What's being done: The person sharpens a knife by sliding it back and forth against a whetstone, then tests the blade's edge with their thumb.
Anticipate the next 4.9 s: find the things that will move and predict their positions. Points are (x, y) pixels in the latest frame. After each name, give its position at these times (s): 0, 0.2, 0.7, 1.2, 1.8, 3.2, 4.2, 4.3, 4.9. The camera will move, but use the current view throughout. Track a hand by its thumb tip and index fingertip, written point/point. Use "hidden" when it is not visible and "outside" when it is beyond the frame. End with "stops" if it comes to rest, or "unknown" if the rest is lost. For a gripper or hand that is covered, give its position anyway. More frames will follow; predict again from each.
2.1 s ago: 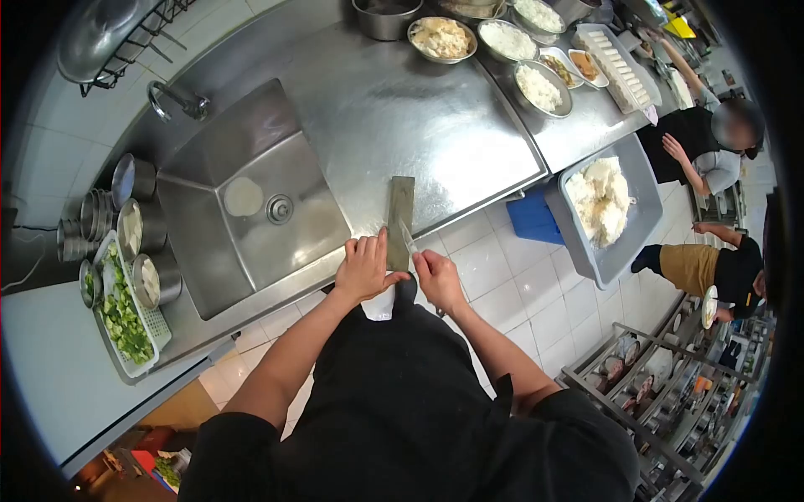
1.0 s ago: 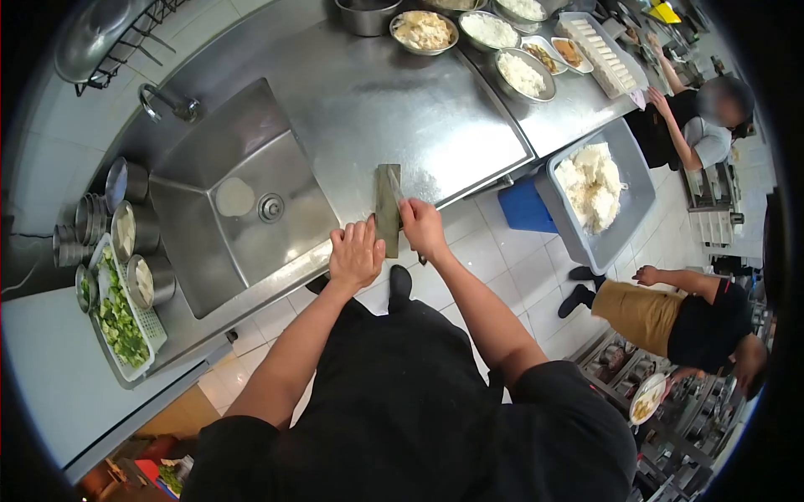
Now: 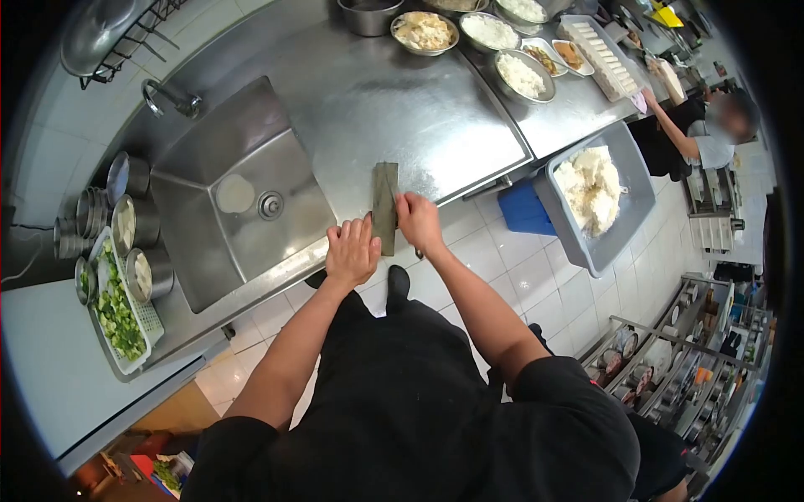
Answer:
small kitchen knife with black handle: (398, 198) (417, 186) (403, 229) (398, 236) (400, 240) (398, 200) (400, 221) (399, 238) (402, 245)
right hand: (398, 194)/(402, 205) (419, 185)/(417, 200) (408, 230)/(399, 238) (395, 233)/(397, 242) (396, 230)/(399, 240) (398, 209)/(402, 223) (396, 224)/(400, 234) (398, 237)/(401, 245) (401, 240)/(401, 249)

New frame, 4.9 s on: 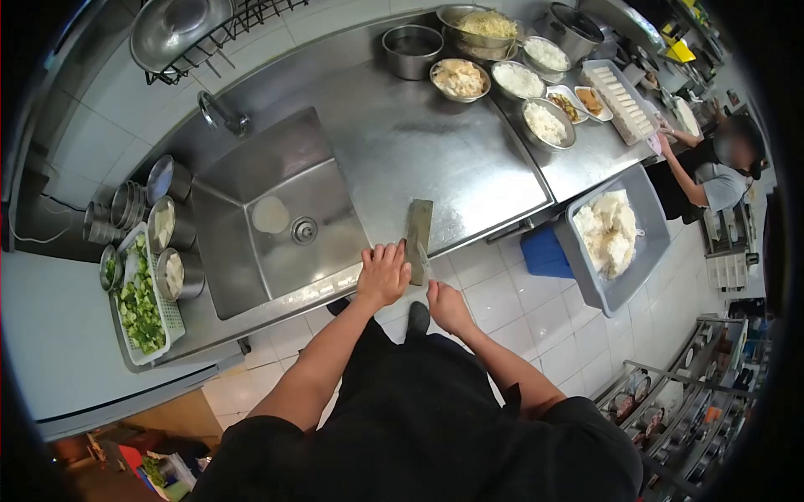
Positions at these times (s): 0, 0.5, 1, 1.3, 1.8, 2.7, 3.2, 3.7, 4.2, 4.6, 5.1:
small kitchen knife with black handle: (430, 277) (428, 242) (428, 272) (428, 274) (427, 240) (433, 228) (434, 224) (433, 224) (429, 243) (427, 271) (427, 240)
left hand: (407, 261)/(400, 236) (408, 265)/(401, 238) (407, 260)/(400, 234) (407, 264)/(401, 238) (407, 264)/(401, 238) (453, 286)/(457, 261) (396, 304)/(399, 288) (374, 296)/(376, 280) (406, 243)/(403, 244) stops
right hand: (429, 272)/(428, 281) (428, 247)/(429, 260) (426, 270)/(428, 275) (426, 263)/(427, 274) (427, 244)/(427, 254) (432, 226)/(436, 244) (433, 224)/(437, 245) (433, 221)/(439, 244) (426, 244)/(431, 253) (424, 273)/(429, 282) (425, 251)/(428, 262)

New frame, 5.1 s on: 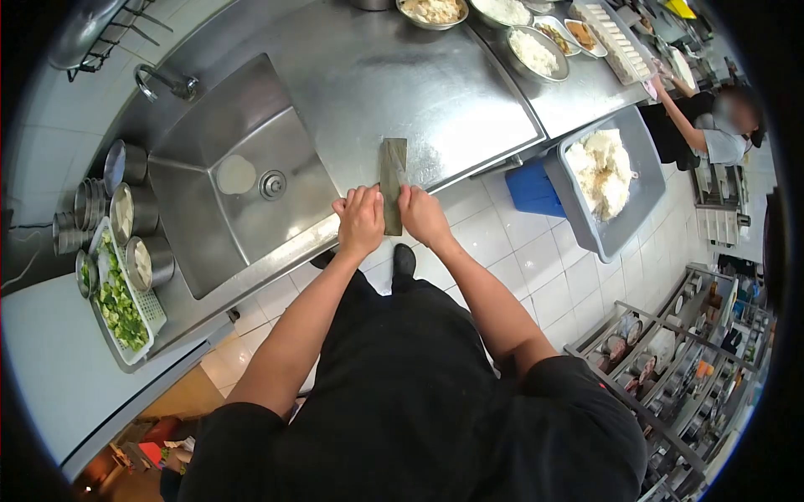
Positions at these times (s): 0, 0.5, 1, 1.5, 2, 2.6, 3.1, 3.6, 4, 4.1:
small kitchen knife with black handle: (404, 183) (407, 228) (405, 181) (405, 222) (436, 176) (413, 210) (404, 200) (409, 218) stops
left hand: (380, 193)/(378, 184) (379, 193)/(378, 185) (379, 193)/(379, 186) (379, 192)/(378, 183) (385, 194)/(378, 183) (408, 234)/(375, 191) stops
right hand: (402, 195)/(407, 207) (406, 226)/(412, 234) (405, 187)/(409, 201) (403, 223)/(409, 233) (431, 194)/(438, 173) (426, 241)/(419, 207) (414, 227)/(409, 198) (415, 227)/(418, 203) (695, 234)/(716, 177) unknown

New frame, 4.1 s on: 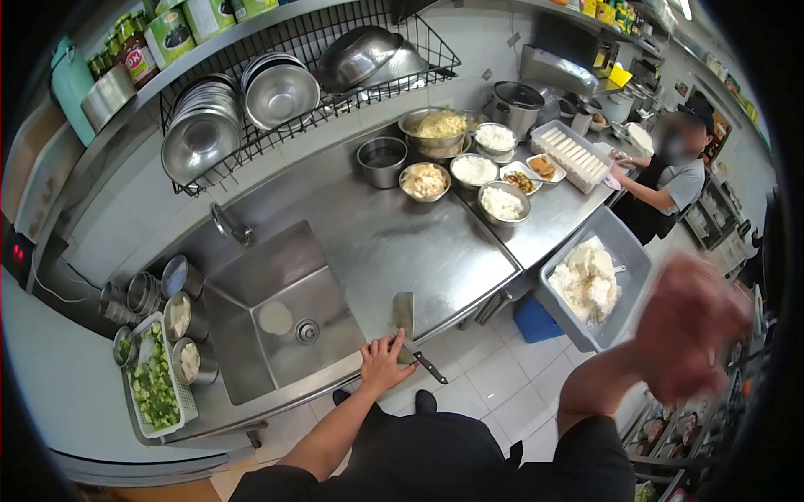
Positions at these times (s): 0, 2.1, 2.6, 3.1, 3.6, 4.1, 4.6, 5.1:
small kitchen knife with black handle: (416, 354) hidden hidden (415, 355) (406, 344) (410, 346) (412, 348) (410, 336)

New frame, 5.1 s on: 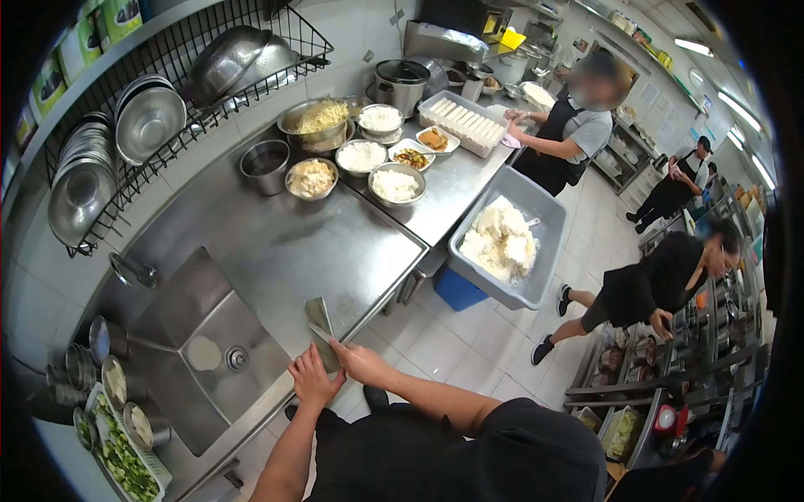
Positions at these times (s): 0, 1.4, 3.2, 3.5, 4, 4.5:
small kitchen knife with black handle: (332, 341) (340, 353) (343, 359) (342, 358) (343, 358) (333, 349)
right hand: (342, 357)/(332, 335) outside unknown

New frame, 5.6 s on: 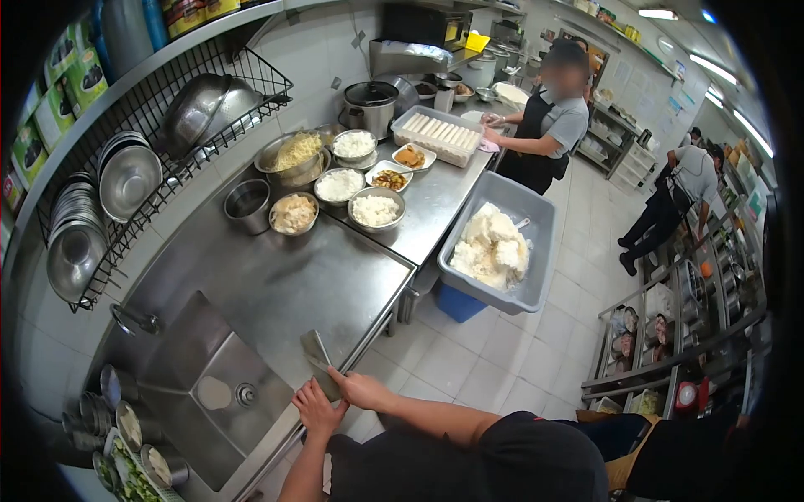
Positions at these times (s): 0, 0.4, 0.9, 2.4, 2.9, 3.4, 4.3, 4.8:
small kitchen knife with black handle: (330, 371) (335, 374) (330, 365) (340, 373) (322, 349) (336, 368) (322, 356) (307, 373)
left hand: (347, 393)/(314, 376) (346, 394)/(311, 375) (346, 395)/(309, 375) (347, 393)/(310, 374) (350, 397)/(312, 377) (348, 395)/(310, 374) (344, 391)/(311, 372) (330, 407)/(297, 390)
right hand: (341, 387)/(329, 364) (345, 385)/(334, 365) (345, 380)/(332, 361) (354, 382)/(337, 362) (338, 371)/(327, 349) (348, 386)/(335, 362) (338, 370)/(322, 348) (327, 394)/(305, 366)

